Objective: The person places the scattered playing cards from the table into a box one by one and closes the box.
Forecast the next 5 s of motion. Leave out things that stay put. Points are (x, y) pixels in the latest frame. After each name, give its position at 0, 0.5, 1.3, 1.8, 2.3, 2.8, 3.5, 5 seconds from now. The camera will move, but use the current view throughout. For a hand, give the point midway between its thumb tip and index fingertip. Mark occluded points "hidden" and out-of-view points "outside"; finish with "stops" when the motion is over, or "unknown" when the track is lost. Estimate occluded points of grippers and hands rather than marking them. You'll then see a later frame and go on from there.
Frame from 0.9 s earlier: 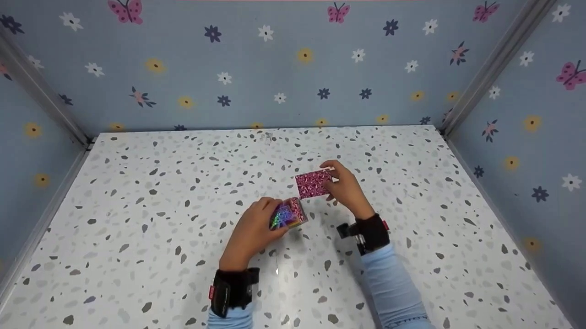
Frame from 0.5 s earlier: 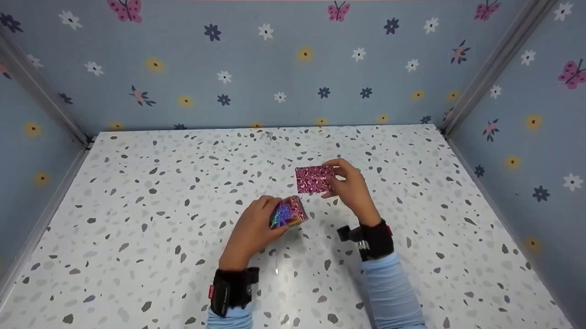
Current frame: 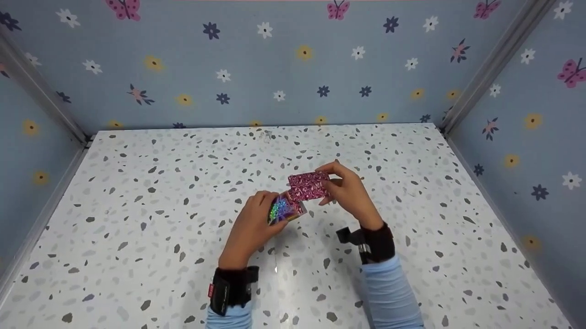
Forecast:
pink patterned playing card: (309, 186) (308, 192) (307, 196) (301, 197) (299, 197) hidden hidden hidden
left hand: (277, 204) (277, 202) (279, 202) (281, 201) (282, 201) (282, 199) (281, 193) (288, 199)
right hand: (313, 173) (313, 178) (309, 181) (301, 183) (294, 187) (293, 183) (292, 182) (293, 188)

